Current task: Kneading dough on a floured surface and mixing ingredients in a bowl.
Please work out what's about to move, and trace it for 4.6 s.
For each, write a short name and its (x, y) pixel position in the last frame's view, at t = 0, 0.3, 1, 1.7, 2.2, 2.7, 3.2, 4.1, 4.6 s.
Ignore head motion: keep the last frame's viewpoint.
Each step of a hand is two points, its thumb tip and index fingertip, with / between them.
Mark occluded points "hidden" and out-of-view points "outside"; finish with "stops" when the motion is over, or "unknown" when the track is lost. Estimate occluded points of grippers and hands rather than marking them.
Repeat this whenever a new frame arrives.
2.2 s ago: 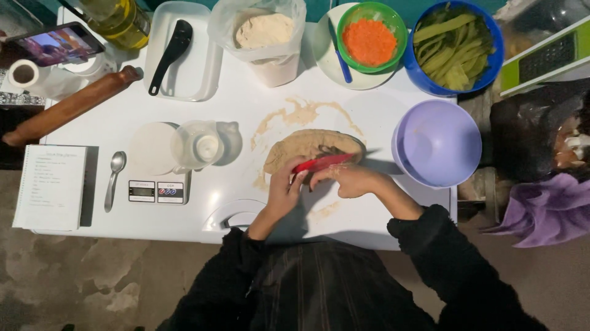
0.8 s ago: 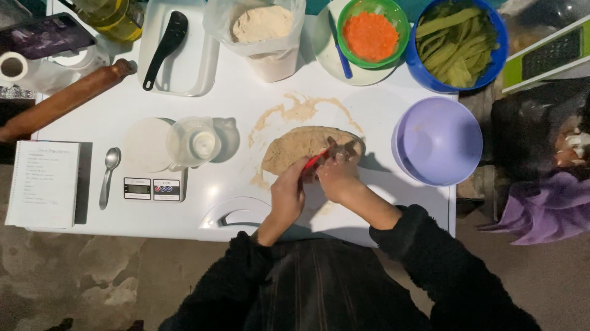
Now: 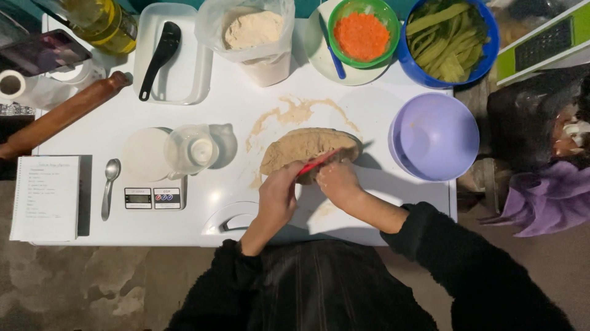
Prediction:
red plastic dough scraper: (319, 161) (293, 149) (280, 143) (296, 223) (386, 190) stops
lump of tan dough: (309, 152) (309, 152) (309, 152) (310, 164) (312, 159) (310, 162) stops
left hand: (288, 184)/(298, 161) (281, 158)/(279, 139) (277, 153)/(262, 137) (280, 224)/(278, 205) (377, 201)/(374, 186) (364, 226)/(363, 216) (199, 144)/(200, 141) (205, 143)/(211, 146) (332, 168)/(329, 144)
right hand: (326, 181)/(329, 182) (333, 178)/(319, 169) (315, 157)/(314, 159) (305, 172)/(301, 147) (326, 161)/(330, 139) (332, 165)/(323, 159) (332, 164)/(330, 159) (329, 154)/(330, 151) (328, 123)/(293, 124)

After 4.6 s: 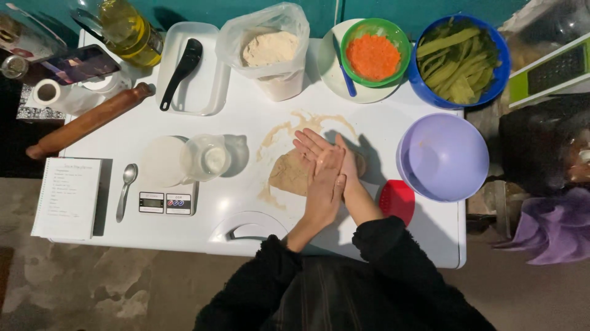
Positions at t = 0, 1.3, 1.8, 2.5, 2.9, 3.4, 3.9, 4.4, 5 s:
lump of tan dough: (309, 172) (311, 169) (321, 177) (312, 139) (308, 165) (313, 160) (309, 172) (310, 158) (315, 192)
left hand: (340, 175)/(338, 152) (294, 181)/(281, 157) (303, 163)/(299, 177) (307, 109)/(299, 114) (320, 164)/(311, 165) (317, 139)/(309, 139) (314, 183)/(311, 172) (311, 147)/(308, 140) (316, 225)/(312, 200)
right hand: (338, 132)/(304, 131) (332, 177)/(339, 153) (338, 172)/(341, 178) (310, 113)/(316, 117) (321, 167)/(328, 165) (321, 145)/(326, 148) (320, 175)/(322, 172) (312, 148)/(318, 146) (320, 213)/(323, 192)

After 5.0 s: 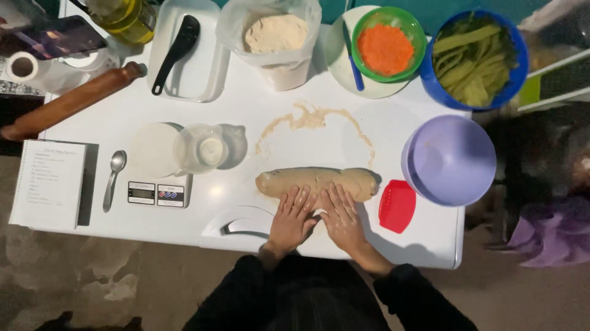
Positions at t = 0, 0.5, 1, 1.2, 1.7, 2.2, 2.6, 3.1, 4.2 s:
lump of tan dough: (317, 185) (312, 178) (309, 161) (310, 166) (306, 152) (325, 186) (314, 137) (315, 189) (328, 203)
left hand: (317, 218)/(313, 192) (251, 155)/(271, 156) (322, 172)/(319, 164) (317, 178)/(318, 165) (274, 116)/(281, 121) (353, 200)/(338, 167) (324, 107)/(317, 96) (342, 201)/(334, 177) (337, 217)/(325, 183)
right hand: (322, 207)/(326, 185) (256, 153)/(260, 152) (322, 172)/(329, 173) (319, 175)/(322, 165) (288, 120)/(291, 118) (328, 179)/(342, 161) (313, 115)/(315, 98) (328, 199)/(329, 182) (332, 201)/(331, 181)

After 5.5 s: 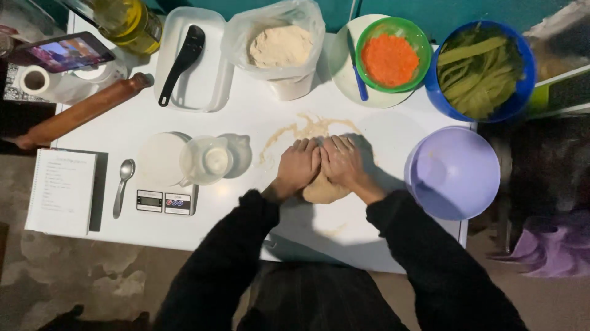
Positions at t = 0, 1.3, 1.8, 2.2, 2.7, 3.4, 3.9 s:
lump of tan dough: (324, 177) (334, 221) (338, 171) (320, 228) (320, 181) (288, 176) (329, 171)
left hand: (319, 152)/(316, 147) (336, 214)/(330, 185) (351, 164)/(353, 154) (279, 234)/(272, 210) (243, 217)/(249, 191) (267, 193)/(265, 180) (347, 180)/(349, 150)
right hand: (321, 148)/(325, 147) (350, 224)/(345, 210) (366, 141)/(359, 144) (309, 239)/(315, 209) (335, 163)/(337, 157) (286, 156)/(292, 150) (356, 184)/(357, 176)

